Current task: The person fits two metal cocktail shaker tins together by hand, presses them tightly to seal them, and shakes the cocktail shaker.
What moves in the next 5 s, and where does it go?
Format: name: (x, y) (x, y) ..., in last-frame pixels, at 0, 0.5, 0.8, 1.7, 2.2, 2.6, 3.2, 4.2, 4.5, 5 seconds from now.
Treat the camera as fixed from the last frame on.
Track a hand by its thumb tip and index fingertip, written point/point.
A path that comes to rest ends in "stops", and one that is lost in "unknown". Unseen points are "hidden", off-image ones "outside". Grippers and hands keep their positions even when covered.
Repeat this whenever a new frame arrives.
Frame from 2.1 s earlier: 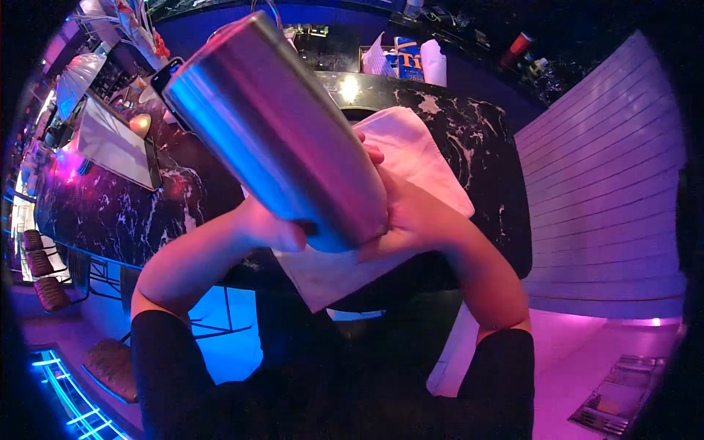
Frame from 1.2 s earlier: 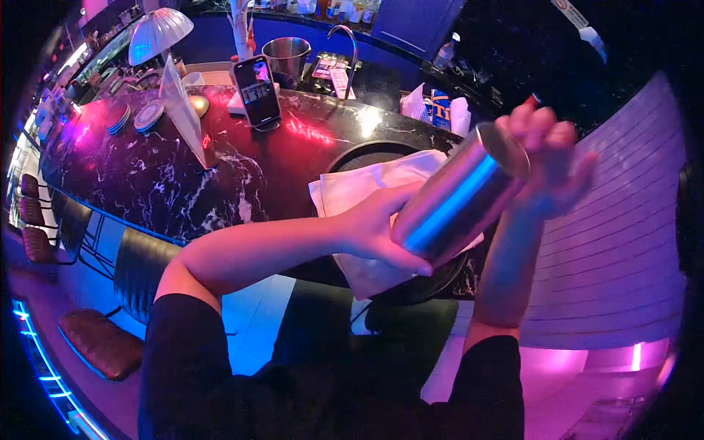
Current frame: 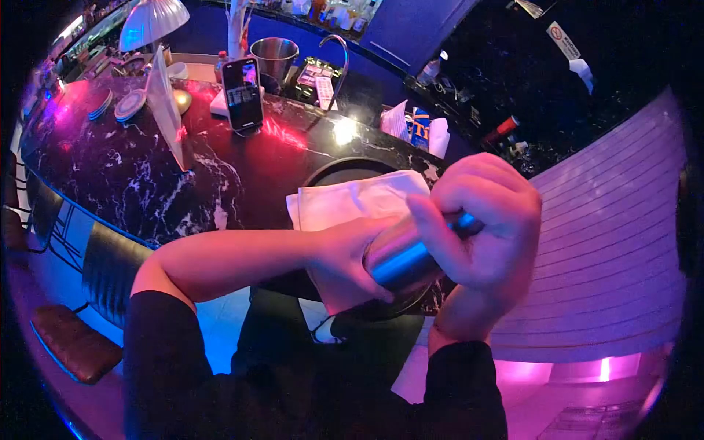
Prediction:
stainless steel cocktail shaker: (412, 251) (430, 261) (466, 281) (478, 243) (485, 242) (487, 239) (480, 242) (478, 253) (476, 254) (462, 250)
left hand: (382, 303)/(421, 241) (359, 197)/(371, 175) (234, 114)/(222, 131) (249, 125)/(221, 132) (226, 96)/(212, 95) (236, 113)/(222, 98) (235, 116)/(224, 104) (226, 105)/(226, 105) (240, 104)/(224, 108) (238, 121)/(224, 108)
right hand: (423, 206)/(446, 222) (452, 192)/(474, 220) (458, 197)/(470, 221) (467, 208)/(480, 229) (464, 211)/(478, 225) (463, 207)/(477, 235) (517, 188)/(518, 191) (482, 195)/(487, 214) (484, 199)/(485, 217) (474, 189)/(473, 205)

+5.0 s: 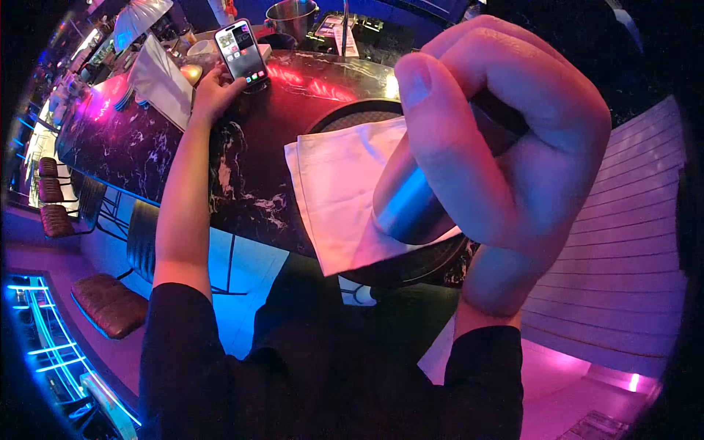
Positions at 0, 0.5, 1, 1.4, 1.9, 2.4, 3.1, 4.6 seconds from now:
stainless steel cocktail shaker: (414, 192) (412, 189) (384, 146) (340, 132) (357, 142) (360, 144) (364, 144) (357, 134)
left hand: (243, 81)/(232, 72) (226, 66)/(232, 67) (211, 58)/(226, 57) (218, 52)/(229, 65) (229, 54)/(235, 55) (227, 54)/(236, 55) (225, 55)/(235, 57) (246, 52)/(232, 53)
right hand: (424, 79)/(426, 106) (431, 69)/(431, 101) (422, 63)/(421, 58) (387, 124)/(371, 71) (391, 68)/(422, 107) (398, 63)/(422, 107) (407, 58)/(431, 105) (428, 106)/(381, 59)

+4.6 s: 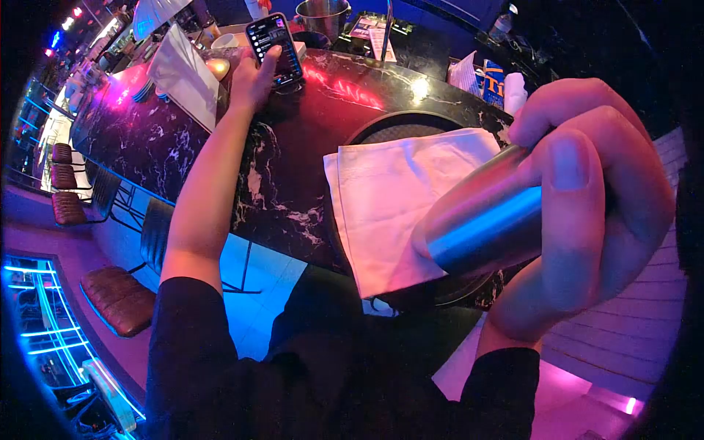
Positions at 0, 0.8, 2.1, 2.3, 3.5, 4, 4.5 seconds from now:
stainless steel cocktail shaker: (492, 212) (495, 214) (496, 216) (501, 216) (481, 219) (481, 205) (475, 204)
left hand: (281, 49)/(264, 49) (269, 48)/(263, 51) (293, 60)/(258, 52) (291, 57)/(257, 52) (286, 73)/(263, 63) (273, 52)/(265, 61) (253, 52)/(262, 58)
right hand: (566, 198)/(538, 133) (541, 180)/(538, 122) (568, 181)/(535, 138) (566, 172)/(526, 142) (551, 150)/(541, 179) (562, 200)/(534, 136) (565, 223)/(534, 191)

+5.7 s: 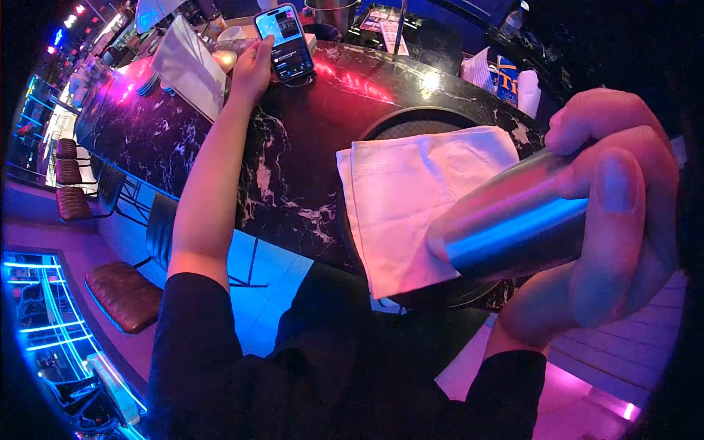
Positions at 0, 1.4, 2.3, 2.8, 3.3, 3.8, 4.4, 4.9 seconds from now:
stainless steel cocktail shaker: (519, 220) (543, 268) (542, 240) (563, 195) (557, 187) (529, 156) (527, 172) (524, 187)
left hand: (268, 36)/(279, 45) (446, 199)/(453, 172) (433, 257)/(480, 203) (448, 233)/(495, 165) (446, 222)/(492, 150) (456, 219)/(483, 144) (458, 234)/(488, 142) (458, 229)/(487, 153)
right hand: (598, 247)/(565, 201) (600, 157)/(607, 163) (628, 165)/(597, 164) unknown

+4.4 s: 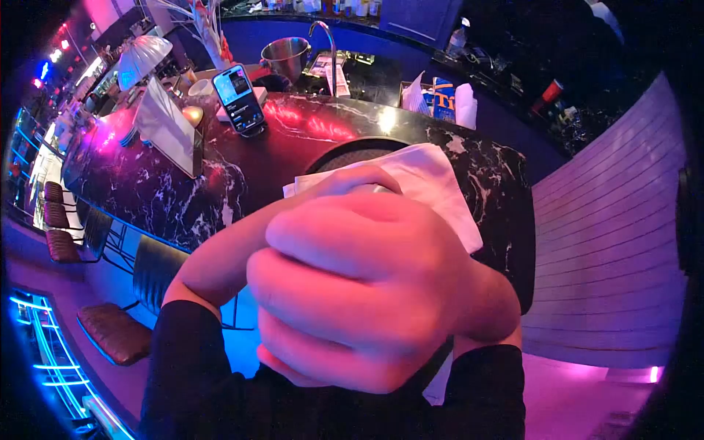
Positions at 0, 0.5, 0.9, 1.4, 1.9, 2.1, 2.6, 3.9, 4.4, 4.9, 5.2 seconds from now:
stainless steel cocktail shaker: (407, 167) (406, 180) (377, 220) (373, 233) (370, 252) (370, 245) (370, 250) (366, 246) (367, 238) (367, 232) (367, 232)
left hand: (377, 237)/(394, 155) (383, 235)/(401, 165) (374, 251)/(403, 191) (385, 250)/(394, 209) (395, 130)/(357, 160) (385, 120)/(358, 159) (400, 165)/(372, 159) (385, 258)/(400, 211) (381, 263)/(405, 210) (373, 265)/(407, 208) (368, 268)/(402, 209)
right hand: (274, 311)/(309, 297) (450, 136)/(437, 151) (375, 275)/(394, 237) (369, 186)/(390, 188) (388, 174)/(395, 180) (389, 169)/(395, 178) (383, 162)/(393, 171) (377, 168)/(388, 176) (372, 174)/(383, 178) (371, 177)/(380, 179) (380, 171)/(388, 181)

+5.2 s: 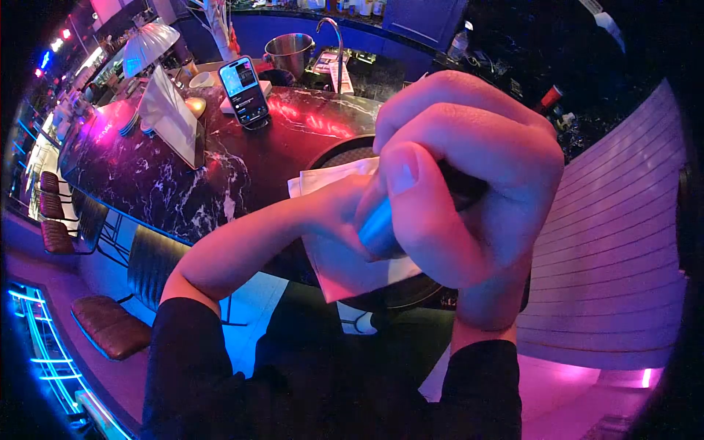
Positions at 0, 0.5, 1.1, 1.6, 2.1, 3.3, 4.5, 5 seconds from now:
stainless steel cocktail shaker: (380, 223) (381, 222) (381, 222) (381, 223) (379, 224) (379, 224) (422, 194) (423, 194)
left hand: (373, 262)/(407, 204) (370, 264)/(406, 204) (371, 262)/(408, 205) (370, 261)/(405, 209) (372, 262)/(407, 210) (382, 259)/(418, 204) (422, 259)/(450, 191) (424, 257)/(450, 190)

